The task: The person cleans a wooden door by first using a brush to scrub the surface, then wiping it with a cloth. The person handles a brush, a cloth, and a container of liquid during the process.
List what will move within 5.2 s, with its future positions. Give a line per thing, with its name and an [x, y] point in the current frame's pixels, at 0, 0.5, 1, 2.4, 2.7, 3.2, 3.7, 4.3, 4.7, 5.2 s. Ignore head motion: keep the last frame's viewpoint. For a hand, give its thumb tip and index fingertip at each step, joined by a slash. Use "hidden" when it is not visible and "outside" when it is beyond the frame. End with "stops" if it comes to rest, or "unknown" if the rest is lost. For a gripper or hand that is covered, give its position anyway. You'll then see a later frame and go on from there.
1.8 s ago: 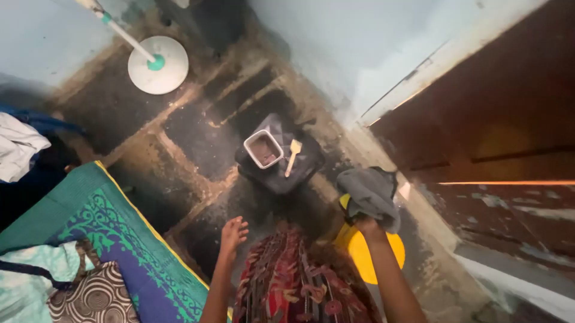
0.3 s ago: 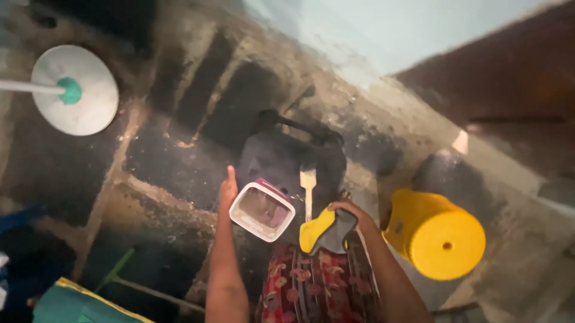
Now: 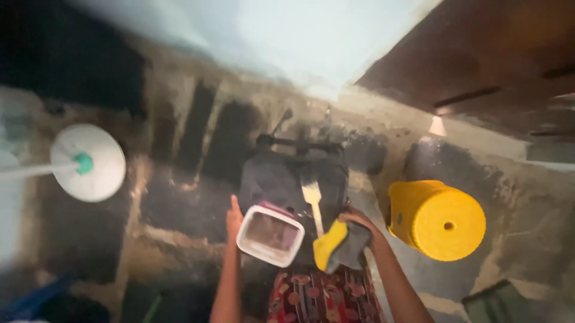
dark grey plastic stool: [295, 199] [468, 297] [509, 309] outside outside outside outside outside outside outside
white-rimmed container of liquid: [270, 235] outside outside outside outside outside outside outside outside outside
paintbrush with cream handle: [314, 200] outside outside outside outside outside outside outside outside outside
yellow and grey cloth: [341, 245] outside outside outside outside outside outside outside outside outside
left hand: [235, 198]/[243, 218] [329, 212]/[332, 235] [415, 203]/[380, 206] outside outside outside/[557, 226] [545, 213]/[533, 204] [567, 220]/[550, 207] [546, 232]/[559, 224] [547, 232]/[556, 225]
right hand: [346, 218]/[341, 216] outside/[453, 311] outside/[458, 320] outside outside [533, 300]/[527, 293] [523, 284]/[529, 278] [534, 297]/[533, 286] outside outside

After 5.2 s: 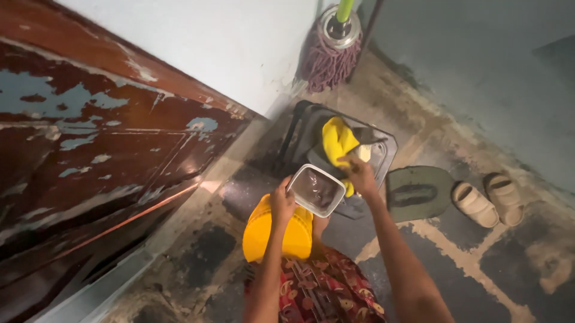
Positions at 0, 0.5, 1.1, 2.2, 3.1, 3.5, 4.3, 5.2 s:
white-rimmed container of liquid: [315, 190] [316, 190] [259, 256] stops
paintbrush with cream handle: [364, 154] [364, 178] [406, 248] hidden hidden hidden hidden hidden
left hand: [292, 191]/[293, 177] [296, 183]/[298, 171] [269, 249]/[266, 235] unknown
right hand: [346, 163]/[345, 156] [362, 193]/[367, 185] [392, 250]/[390, 247] unknown

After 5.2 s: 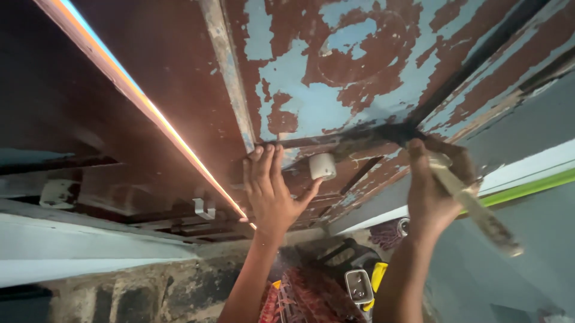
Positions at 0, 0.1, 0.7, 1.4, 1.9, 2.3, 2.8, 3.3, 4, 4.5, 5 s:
paintbrush with cream handle: [445, 175] [413, 184] [430, 183] [346, 187] [325, 171] [314, 192] [336, 183] [327, 145] [328, 153] [299, 196] [294, 195]
left hand: [320, 177]/[277, 147] [319, 177]/[277, 147] [305, 178]/[243, 154] [269, 171]/[233, 154] [265, 172]/[242, 158] [266, 170]/[240, 161] [259, 171]/[234, 161] [256, 173]/[249, 174] [270, 176]/[242, 154] [294, 172]/[294, 153] [263, 151]/[261, 131]
right hand: [411, 147]/[420, 144] [383, 152]/[400, 143] [398, 153]/[412, 150] [306, 193]/[321, 157] [297, 162]/[302, 144] [304, 173]/[280, 160] [307, 170]/[298, 147] [313, 151]/[305, 130] [293, 154]/[305, 133] [283, 173]/[288, 167] [281, 164]/[276, 157]

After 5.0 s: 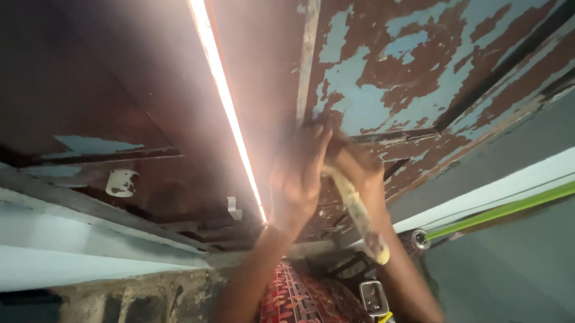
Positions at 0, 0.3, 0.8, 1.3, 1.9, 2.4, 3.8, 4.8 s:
paintbrush with cream handle: [346, 188] [359, 162] [343, 211] [303, 206] [285, 173] [302, 231] [402, 183] outside
left hand: [321, 147]/[323, 128] [348, 110]/[355, 79] [319, 177]/[326, 154] [285, 176]/[297, 151] [278, 144]/[278, 130] [283, 208]/[294, 192] [369, 160]/[378, 139] [396, 140]/[382, 141]
right hand: [329, 162]/[325, 155] [340, 110]/[351, 109] [337, 188]/[334, 167] [304, 187]/[292, 177] [274, 146]/[276, 141] [299, 214]/[293, 200] [408, 170]/[402, 149] outside

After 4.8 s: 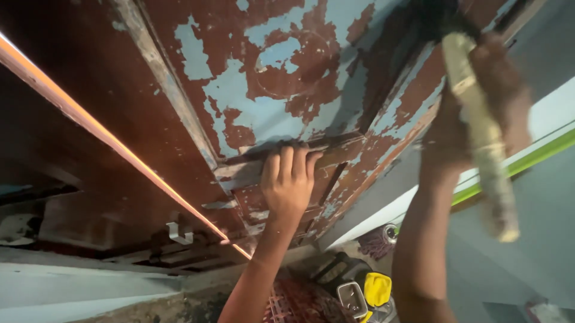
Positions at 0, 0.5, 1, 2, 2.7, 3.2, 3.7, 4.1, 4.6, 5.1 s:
paintbrush with cream handle: [467, 94] [402, 187] [500, 116] [446, 161] [433, 161] [477, 192] [518, 180] [530, 173] [524, 185] [450, 170]
left hand: [318, 150]/[304, 153] [323, 152]/[314, 143] [357, 156]/[362, 136] [359, 149]/[363, 132] [360, 152]/[364, 131] [357, 151]/[362, 135] stops
right hand: [448, 71]/[471, 66] [393, 171]/[397, 167] [510, 110]/[514, 88] [443, 138]/[462, 135] [428, 168]/[434, 150] [486, 204]/[486, 169] [524, 174]/[508, 162] [537, 170]/[521, 149] [527, 180]/[520, 157] [445, 167]/[446, 149]

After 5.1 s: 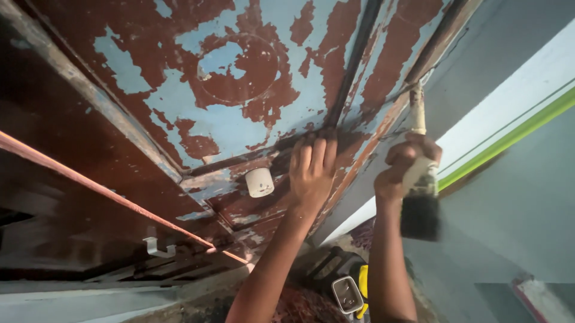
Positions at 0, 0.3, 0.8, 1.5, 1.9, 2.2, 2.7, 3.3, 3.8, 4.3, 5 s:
paintbrush with cream handle: [420, 161] [408, 166] [453, 121] [455, 122] [454, 123] [453, 121] [454, 120] [455, 130] [480, 190] [410, 219] [348, 193]
left hand: [328, 149]/[330, 134] [330, 152]/[331, 137] [330, 148]/[330, 131] [330, 148]/[331, 130] [330, 146]/[331, 131] [329, 146]/[331, 131] [328, 149]/[332, 130] [329, 148]/[331, 131] [326, 149]/[328, 131] [327, 150]/[328, 134] [348, 203]/[344, 186]
right hand: [413, 159]/[415, 141] [415, 154]/[411, 148] [433, 88]/[481, 94] [433, 89]/[458, 109] [425, 86]/[457, 109] [426, 83]/[456, 106] [430, 88]/[458, 107] [438, 100]/[459, 115] [464, 162]/[486, 152] [388, 206]/[382, 211] [346, 204]/[365, 183]

